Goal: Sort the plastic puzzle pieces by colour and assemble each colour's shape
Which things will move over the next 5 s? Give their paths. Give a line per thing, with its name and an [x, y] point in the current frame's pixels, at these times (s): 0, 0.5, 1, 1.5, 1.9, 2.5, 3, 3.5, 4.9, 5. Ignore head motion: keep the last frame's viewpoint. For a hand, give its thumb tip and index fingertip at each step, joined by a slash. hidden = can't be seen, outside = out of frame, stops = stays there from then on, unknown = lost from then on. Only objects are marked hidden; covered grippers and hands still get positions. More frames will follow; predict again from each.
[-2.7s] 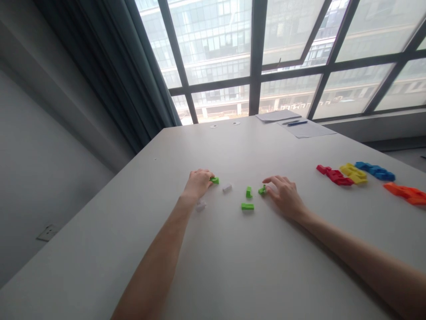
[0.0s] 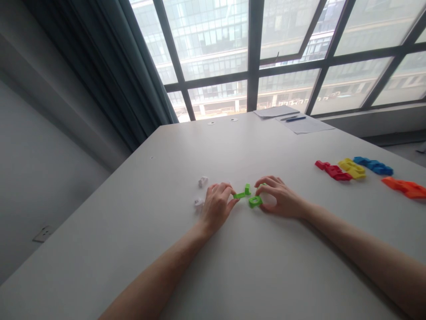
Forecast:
green puzzle piece: [240, 196] [242, 197] [244, 200] [244, 204] [245, 209] [245, 206] stops
left hand: [236, 199]/[236, 196] [239, 201]/[236, 198] [240, 203]/[242, 198] [243, 205]/[249, 197] [245, 208]/[246, 195] [247, 215]/[245, 199] stops
right hand: [261, 204]/[258, 198] [259, 206]/[257, 201] [254, 211]/[254, 204] [254, 213]/[252, 202] [254, 212]/[251, 202] [255, 210]/[250, 203] [255, 210]/[251, 202] [255, 209]/[252, 201] [266, 185]/[263, 179] [265, 187]/[258, 177]

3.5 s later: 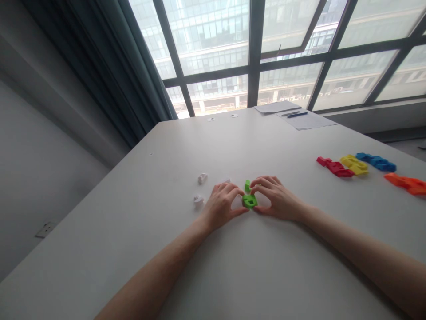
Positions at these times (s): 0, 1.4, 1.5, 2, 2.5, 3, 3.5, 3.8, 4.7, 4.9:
green puzzle piece: [248, 186] [248, 186] [248, 186] [248, 186] [250, 190] [246, 193] [246, 193] stops
left hand: [247, 210]/[244, 197] [246, 208]/[244, 196] [246, 208]/[244, 196] [245, 208]/[244, 196] [246, 208]/[245, 194] [245, 207]/[244, 188] [246, 207]/[244, 190] [246, 209]/[243, 191] [240, 197]/[242, 194] [239, 196]/[242, 195]
right hand: [255, 205]/[252, 198] [266, 181]/[263, 176] [265, 183]/[258, 174] [262, 188]/[248, 184] [255, 189]/[255, 189] [255, 192]/[250, 193] [255, 197]/[249, 194] [253, 207]/[249, 200] stops

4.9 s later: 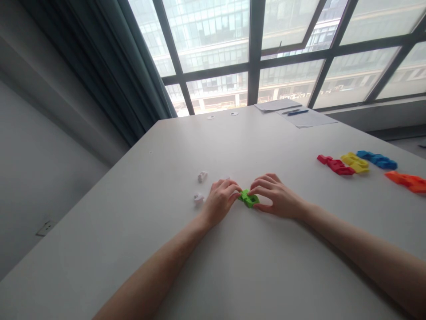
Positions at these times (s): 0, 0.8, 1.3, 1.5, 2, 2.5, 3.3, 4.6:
green puzzle piece: [248, 199] [250, 195] [252, 190] stops
green puzzle piece: [245, 194] [247, 190] [250, 186] stops
green puzzle piece with round hole: [253, 201] [254, 198] [256, 191] stops
left hand: [240, 194]/[242, 193] [239, 194]/[244, 189] [239, 197]/[249, 188] [238, 198]/[249, 188] [238, 197]/[248, 188] [245, 206]/[257, 197] stops
right hand: [254, 205]/[250, 198] [255, 200]/[249, 186] [255, 195]/[252, 182] [255, 196]/[252, 183] [257, 193]/[253, 180] [270, 181]/[262, 176] [262, 185]/[258, 180] [261, 184]/[258, 180]

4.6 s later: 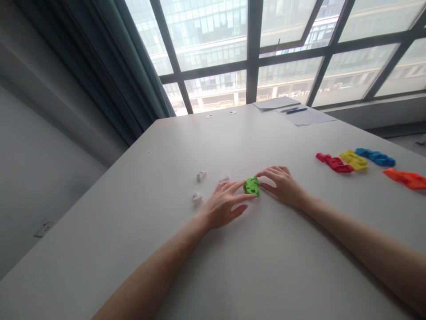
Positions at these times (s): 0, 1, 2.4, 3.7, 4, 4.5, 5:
green puzzle piece: [250, 188] [250, 188] [248, 188] [278, 194] [332, 194] [384, 187] [384, 185]
green puzzle piece: [249, 184] [249, 184] [247, 184] [274, 190] [326, 190] [376, 183] [376, 181]
green puzzle piece: [254, 180] [254, 180] [251, 181] [279, 186] [332, 186] [383, 180] [382, 177]
green puzzle piece with round hole: [254, 190] [254, 191] [252, 191] [282, 198] [339, 199] [391, 193] [392, 191]
left hand: [245, 205]/[255, 198] [245, 205]/[254, 200] [234, 191]/[235, 195] stops
right hand: [260, 183]/[257, 179] [261, 182]/[257, 178] [252, 197]/[247, 178] [283, 204]/[274, 186] [336, 205]/[322, 184] [376, 176]/[371, 173] [373, 166]/[377, 161]

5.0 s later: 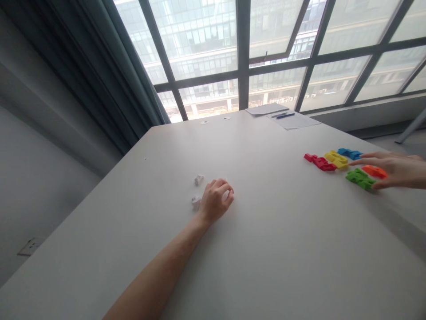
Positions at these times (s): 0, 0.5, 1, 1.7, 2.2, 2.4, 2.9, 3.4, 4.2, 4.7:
white puzzle piece: hidden hidden [223, 183] [238, 189] [246, 178] [250, 175] [249, 178] stops
white puzzle piece: [198, 180] [198, 180] [198, 180] [198, 180] [198, 180] [198, 179] [197, 179] [208, 175] [236, 187] [237, 187]
left hand: [230, 191]/[232, 195] [228, 193]/[232, 190] [222, 187]/[220, 183] [232, 192]/[235, 193] [228, 191]/[233, 187] [216, 180]/[220, 174] [198, 181]/[197, 177] [208, 178]/[209, 172] [236, 193]/[236, 179] [233, 193]/[237, 180]
right hand: [351, 163]/[355, 159] [251, 185]/[243, 180] [248, 184]/[242, 181] [244, 189]/[243, 190] [251, 179]/[251, 179] [255, 175]/[255, 174] [254, 176]/[254, 175] [254, 176]/[252, 172] [241, 191]/[239, 186] [244, 190]/[241, 188]

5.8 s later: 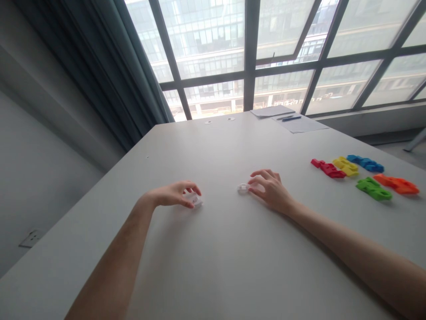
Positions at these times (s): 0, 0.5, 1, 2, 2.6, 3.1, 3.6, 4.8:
white puzzle piece: [253, 182] [253, 182] [253, 182] [253, 182] [254, 181] [249, 185] [247, 192] [248, 192]
white puzzle piece: [196, 201] [199, 199] [234, 191] [241, 190] hidden hidden hidden [243, 191]
left hand: [195, 207]/[199, 198] [198, 201]/[196, 198] [236, 194]/[232, 191] [239, 204]/[243, 190] [237, 202]/[246, 190] [237, 201]/[242, 188] [237, 201]/[241, 187] [241, 206]/[250, 198]
right hand: [249, 188]/[249, 186] [249, 187]/[248, 186] [246, 196]/[243, 188] [266, 175]/[267, 173] [257, 181]/[256, 178] [254, 185]/[253, 184] [249, 194]/[250, 192] [264, 176]/[262, 172]

